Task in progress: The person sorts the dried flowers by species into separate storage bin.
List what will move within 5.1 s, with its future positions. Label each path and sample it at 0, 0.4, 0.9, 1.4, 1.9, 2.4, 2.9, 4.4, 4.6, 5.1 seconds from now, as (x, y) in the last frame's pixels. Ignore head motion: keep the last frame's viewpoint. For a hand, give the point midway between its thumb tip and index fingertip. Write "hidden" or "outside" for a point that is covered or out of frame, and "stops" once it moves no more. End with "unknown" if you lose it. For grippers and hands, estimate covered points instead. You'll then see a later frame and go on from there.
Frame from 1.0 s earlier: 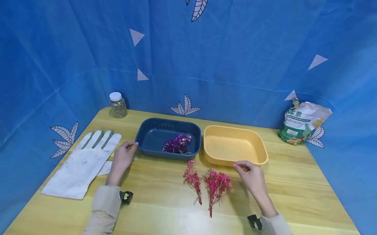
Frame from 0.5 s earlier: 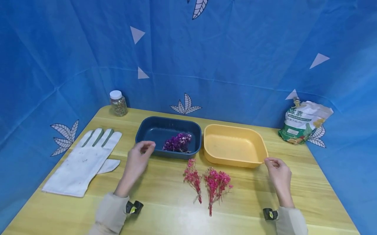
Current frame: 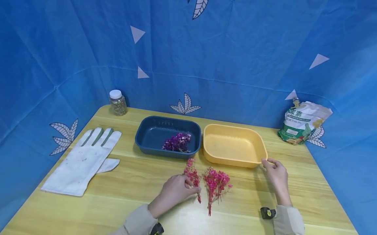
small pink dried flower sprig: (193, 176) (192, 176) (189, 174) (193, 172) (200, 153) (210, 143) (224, 139) (220, 144) stops
left hand: (197, 188) (198, 194) (189, 191) (186, 189) (195, 171) (205, 158) (219, 151) (211, 174) (212, 186) (209, 202)

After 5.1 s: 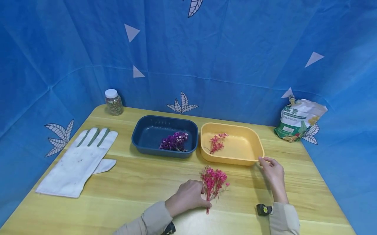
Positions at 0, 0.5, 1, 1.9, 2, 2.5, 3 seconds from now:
large pink dried flower sprig: (213, 183) (217, 181) (221, 182) (223, 173) (224, 172) (228, 155) (229, 140)
left hand: (207, 201) (201, 195) (206, 190) (207, 182) (208, 181) (213, 166) (217, 151)

